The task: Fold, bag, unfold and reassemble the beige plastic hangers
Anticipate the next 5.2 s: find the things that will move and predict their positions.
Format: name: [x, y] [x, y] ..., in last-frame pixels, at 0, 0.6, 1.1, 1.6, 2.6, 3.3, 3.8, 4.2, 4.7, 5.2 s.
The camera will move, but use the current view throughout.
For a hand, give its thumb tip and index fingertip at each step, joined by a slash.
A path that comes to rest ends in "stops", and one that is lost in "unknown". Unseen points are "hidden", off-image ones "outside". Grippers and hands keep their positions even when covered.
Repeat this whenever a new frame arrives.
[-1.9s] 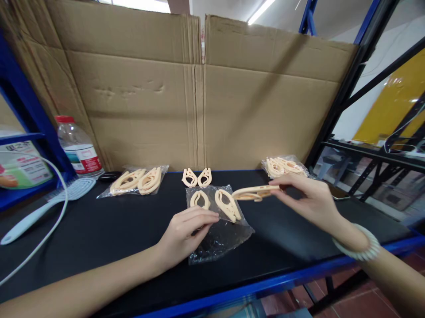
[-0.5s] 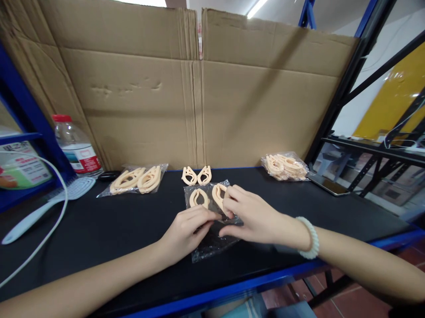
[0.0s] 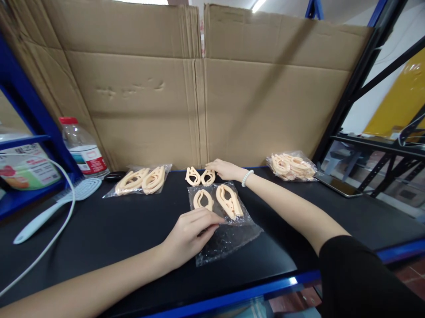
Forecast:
beige folding hanger: [209, 177] [217, 178] [248, 176] [236, 247] [209, 214] [204, 210] [202, 201] stops
beige folding hanger: [193, 177] [193, 177] [193, 177] [193, 177] [193, 177] [193, 177] [193, 177] [193, 177] [191, 178] [234, 169]
left hand: [217, 224]/[225, 225] [217, 224]/[224, 225] [217, 223]/[224, 224] [217, 221]/[220, 221] [212, 220]/[215, 215] [214, 219]/[216, 217] stops
right hand: [218, 171]/[205, 171] [227, 175]/[222, 175] [261, 171]/[258, 168] [254, 278]/[247, 278] [218, 247]/[211, 241] [215, 260]/[203, 244] [218, 251]/[211, 237] [205, 171]/[192, 171] [201, 176]/[197, 173] [249, 163]/[244, 160]

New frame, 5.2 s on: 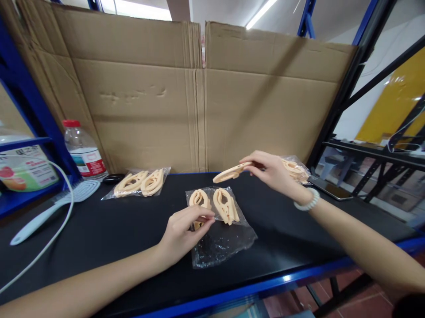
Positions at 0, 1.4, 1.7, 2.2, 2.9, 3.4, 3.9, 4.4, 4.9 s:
beige folding hanger: [232, 172] [221, 198] [222, 203] [225, 204] hidden hidden hidden hidden hidden
clear plastic bag of hangers: [220, 227] [213, 224] [218, 226] [220, 224] [219, 208] [217, 209] [216, 208] [213, 206] [211, 204]
left hand: [211, 220]/[214, 219] [211, 218]/[213, 216] [213, 220]/[216, 220] [211, 219]/[217, 219] [209, 223]/[215, 219] [210, 214]/[220, 210] [207, 208]/[207, 204] [204, 206]/[199, 199] [199, 207]/[193, 184]
right hand: [245, 166]/[241, 164] [217, 221]/[216, 221] [246, 231]/[234, 214] [253, 247]/[249, 241] [241, 206]/[248, 209] [236, 202]/[242, 202] [234, 201]/[239, 201] stops

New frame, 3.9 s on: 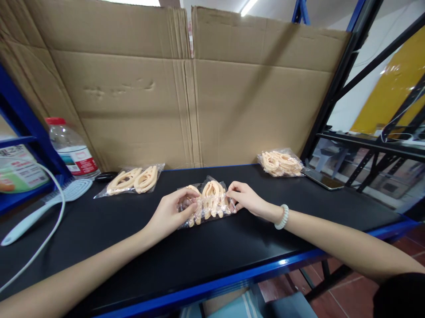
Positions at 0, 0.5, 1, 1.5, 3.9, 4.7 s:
clear plastic bag of hangers: [208, 202] [205, 201] [204, 198] [202, 198] [283, 153] [281, 154]
left hand: [198, 203]/[198, 199] [196, 201]/[191, 194] [192, 202]/[186, 180] [188, 206]/[188, 179] [270, 149]/[266, 149] [270, 149]/[266, 149]
right hand: [226, 195]/[230, 194] [225, 194]/[229, 194] [226, 196]/[228, 194] [221, 198]/[223, 193] [302, 137]/[304, 137] [291, 147]/[292, 145]

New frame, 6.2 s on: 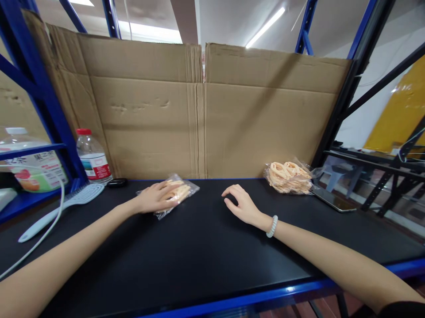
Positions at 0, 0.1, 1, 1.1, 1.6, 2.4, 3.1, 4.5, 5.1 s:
clear plastic hanger bag: [171, 194] [186, 205] [207, 223] [207, 220] [204, 211] [206, 214] [207, 214] [207, 218] [208, 215]
left hand: [181, 206]/[186, 188] [184, 217]/[193, 193] unknown
right hand: [227, 200]/[224, 200] [226, 201]/[223, 200] [222, 214]/[221, 221] [224, 211]/[224, 218] [236, 208]/[237, 220] [234, 213]/[221, 223] [222, 227]/[209, 223] [218, 242]/[200, 221] [219, 222]/[212, 217]

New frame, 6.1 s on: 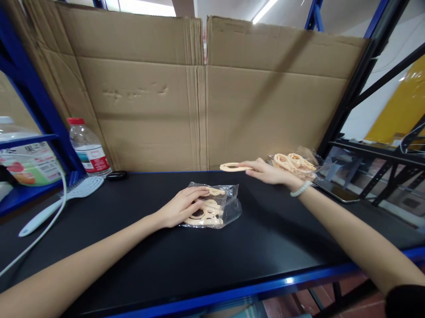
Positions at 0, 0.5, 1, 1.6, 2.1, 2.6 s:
beige folding hanger: [235, 167] [221, 182] stops
left hand: [202, 202]/[211, 194] [200, 198]/[206, 190] [197, 195]/[203, 190] [196, 194]/[201, 189] [195, 193]/[199, 188] [191, 193]/[197, 188]
right hand: [246, 171]/[236, 167] [240, 183]/[227, 189] [248, 206]/[229, 220] [246, 203]/[227, 213] [248, 201]/[230, 208] [246, 200]/[226, 207]

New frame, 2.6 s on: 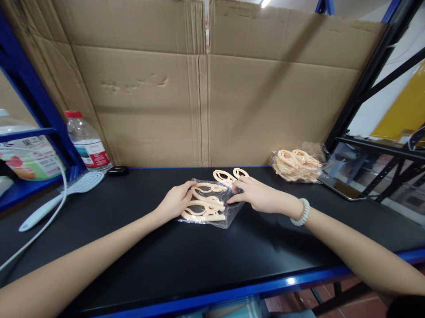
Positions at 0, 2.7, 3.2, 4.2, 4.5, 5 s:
clear plastic hanger bag: [210, 204] [206, 200] [207, 197] [210, 179] [202, 177] [189, 170]
bunch of beige folding hangers: [205, 204] [208, 199] [220, 192] [235, 176] [234, 176] [236, 171]
left hand: [193, 189]/[198, 184] [186, 188]/[193, 183] [187, 188]/[194, 184] [190, 175]/[191, 177] [187, 175]/[186, 172] [175, 169]/[171, 168]
right hand: [248, 197]/[228, 203] [216, 197]/[212, 198] [226, 187]/[221, 187] [247, 173]/[236, 164] [248, 172]/[237, 164] [250, 166]/[242, 158]

